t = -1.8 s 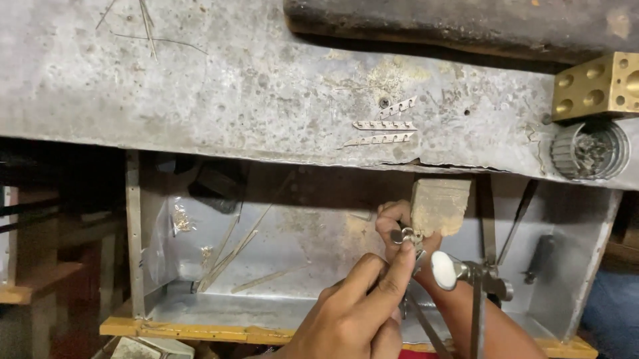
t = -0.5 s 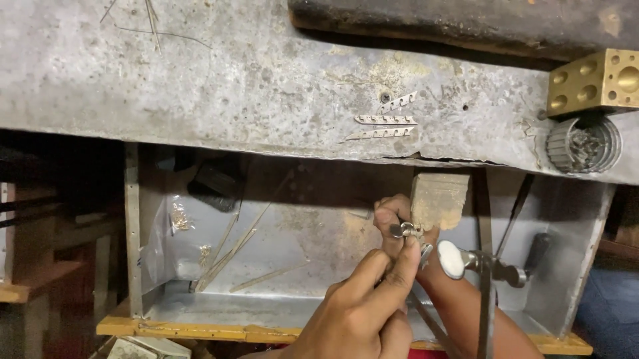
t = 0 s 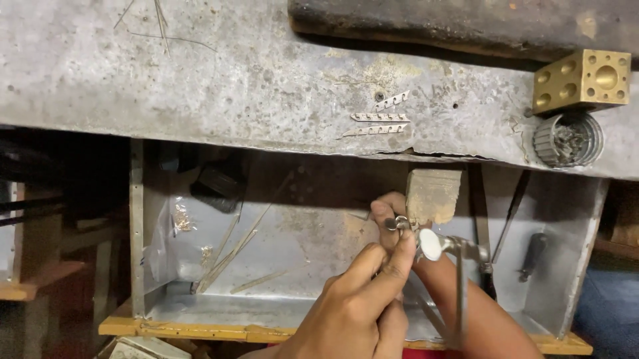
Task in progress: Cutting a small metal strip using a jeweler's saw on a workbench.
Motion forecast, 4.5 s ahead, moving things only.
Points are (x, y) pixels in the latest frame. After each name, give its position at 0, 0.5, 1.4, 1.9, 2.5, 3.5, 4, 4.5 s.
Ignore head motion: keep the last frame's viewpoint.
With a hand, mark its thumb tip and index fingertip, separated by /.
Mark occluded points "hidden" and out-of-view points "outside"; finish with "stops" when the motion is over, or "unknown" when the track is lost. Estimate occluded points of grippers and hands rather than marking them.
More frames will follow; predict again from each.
jeweler's saw: (461, 284) (465, 292) (440, 269) (474, 302) (438, 270) (440, 272) (446, 272) (458, 262)
red-handled pliers: (413, 255) (410, 258) (408, 254) (407, 251) (384, 275) (353, 282) (392, 252) (408, 247)
small notched metal strip: (412, 228) (412, 228) (412, 228) (413, 228) hidden hidden (397, 232) (408, 225)
left hand: (388, 296)/(413, 230) (387, 295)/(414, 236) (381, 290)/(417, 241) (373, 287)/(411, 238) (369, 286)/(414, 243) (360, 281)/(405, 244) (360, 284)/(396, 232) (367, 285)/(414, 231)
right hand: (374, 202)/(382, 224) (373, 200)/(382, 220) (367, 200)/(382, 223) (372, 202)/(372, 211) (366, 202)/(387, 220) (370, 202)/(367, 208) (375, 205)/(366, 214) (380, 202)/(372, 209)

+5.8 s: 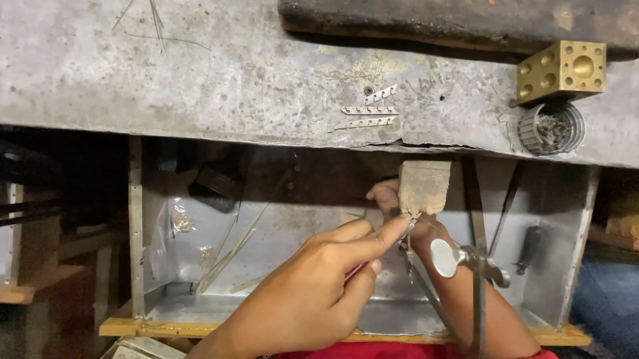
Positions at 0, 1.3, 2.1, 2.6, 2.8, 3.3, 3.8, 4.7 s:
jeweler's saw: (479, 294) (488, 261) (478, 249) (489, 245) (495, 260) (512, 255) (572, 290) (560, 279)
red-handled pliers: (400, 239) (392, 244) (400, 242) (401, 251) (317, 212) (343, 230) (358, 236) (369, 230)
small notched metal strip: (413, 215) (404, 223) (408, 222) (410, 226) (400, 231) (390, 250) (395, 250) (402, 249)
left hand: (368, 270)/(410, 224) (369, 292)/(382, 210) (371, 289)/(392, 216) (366, 292)/(400, 227) (329, 243)/(339, 209) (399, 262)/(373, 247) (399, 266)/(398, 266) (400, 260)/(398, 269)
right hand: (378, 191)/(374, 199) (386, 196)/(380, 206) (377, 196)/(371, 209) (382, 196)/(375, 211) (383, 203)/(372, 219) (372, 220)/(368, 236) (386, 223)/(381, 236) (407, 249)/(394, 243)

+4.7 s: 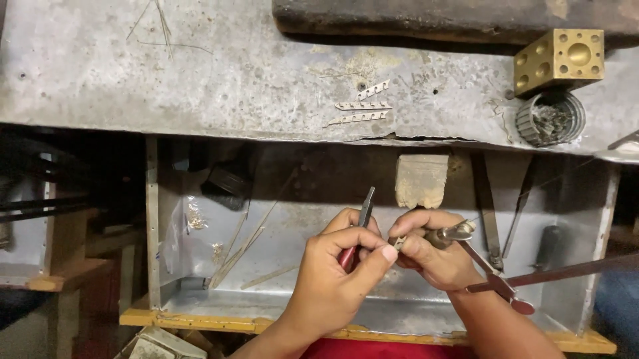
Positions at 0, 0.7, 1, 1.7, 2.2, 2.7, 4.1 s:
jeweler's saw: (559, 271) (564, 266) (565, 275) (556, 281) (555, 285) (554, 277) (486, 262)
red-handled pliers: (362, 221) (374, 271) (378, 265) (391, 255) (395, 252) (401, 246) (391, 228)
small notched metal strip: (397, 241) (406, 236) (411, 228) (405, 229) (408, 228) (412, 226) (397, 209)
left hand: (393, 250)/(392, 259) (356, 295)/(400, 233) (356, 297)/(388, 226) (371, 291)/(394, 220) (372, 291)/(400, 224) (372, 291)/(405, 227) (370, 275)/(391, 208)
right hand: (404, 241)/(392, 236) (421, 228)/(408, 221) (430, 222)/(422, 218) (416, 231)/(407, 221) (419, 230)/(410, 223) (420, 225)/(409, 219) (384, 200)/(393, 215)

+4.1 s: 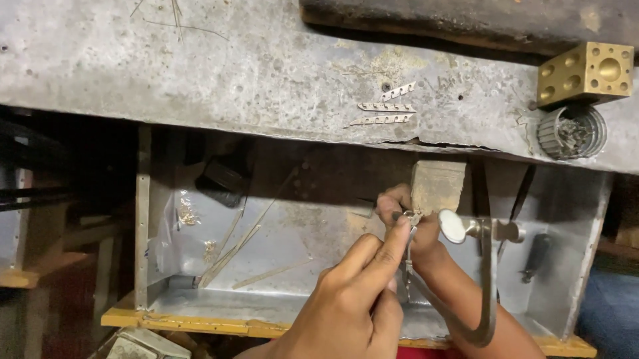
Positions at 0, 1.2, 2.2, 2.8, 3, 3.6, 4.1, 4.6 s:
jeweler's saw: (489, 271) (479, 282) (519, 280) (519, 311) (470, 269) (474, 279) (451, 266) (492, 306)
red-handled pliers: (407, 237) (401, 229) (418, 233) (419, 229) (420, 230) (421, 227) (414, 237) (419, 228)
small notched metal strip: (414, 217) (410, 211) (429, 216) stops
left hand: (384, 285)/(409, 216) (369, 273)/(404, 214) (391, 272)/(421, 216) (390, 270)/(423, 218) (389, 270)/(422, 216) (386, 267)/(424, 216) stops
right hand: (388, 204)/(396, 220) (400, 222)/(404, 212) (421, 201)/(422, 214) (394, 201)/(399, 206) (387, 195)/(388, 211) (397, 197)/(392, 195) (359, 230)/(360, 252) (414, 192)/(391, 198)

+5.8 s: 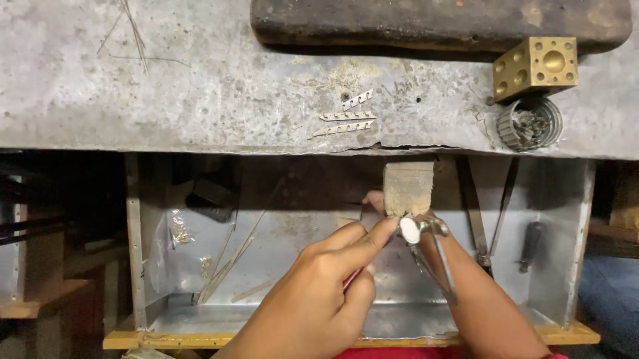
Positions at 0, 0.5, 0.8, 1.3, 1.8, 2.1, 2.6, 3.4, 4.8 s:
jeweler's saw: (443, 259) (441, 260) (444, 261) (471, 280) (498, 273) (502, 277) (482, 256) (463, 316) (474, 270)
red-handled pliers: (357, 273) (358, 272) (358, 273) (393, 233) (388, 235) (388, 235) (386, 239) (359, 279) (376, 235)
small notched metal strip: (405, 217) (406, 217) (407, 214) (405, 217) (401, 217) (401, 218) (401, 221) (387, 245) (376, 213)
left hand: (362, 270)/(397, 220) (363, 270)/(397, 220) (363, 270)/(398, 220) (361, 272)/(396, 221) (356, 274)/(393, 221) (356, 274)/(393, 222) (355, 275)/(394, 223) (363, 297)/(366, 249) (363, 264)/(370, 216)
right hand: (372, 197)/(367, 203) (379, 199)/(370, 201) (370, 197)/(368, 202) (371, 199)/(390, 203) (377, 195)/(374, 204) (376, 194)/(371, 202) (372, 203)/(374, 216) (394, 245)/(399, 235) (387, 207)/(369, 217)

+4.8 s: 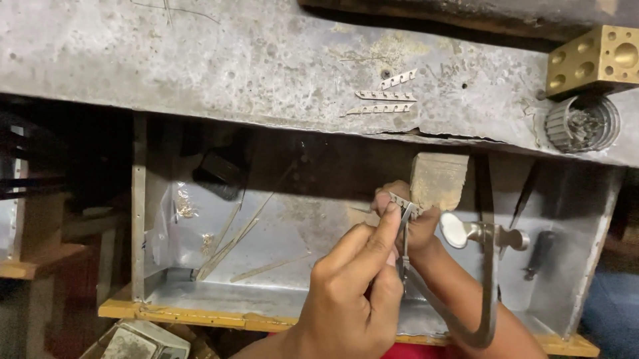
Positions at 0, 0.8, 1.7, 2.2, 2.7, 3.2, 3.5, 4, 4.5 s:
jeweler's saw: (489, 274) (495, 286) (516, 301) (510, 289) (501, 285) (462, 263) (485, 281) (460, 257) (505, 302)
right hand: (403, 200)/(381, 209) (381, 184)/(376, 204) (436, 208)/(395, 212) (385, 193)/(378, 205) (381, 187)/(375, 204) (373, 185)/(374, 207) (378, 185)/(374, 201) (376, 189)/(369, 203) (389, 186)/(377, 195)

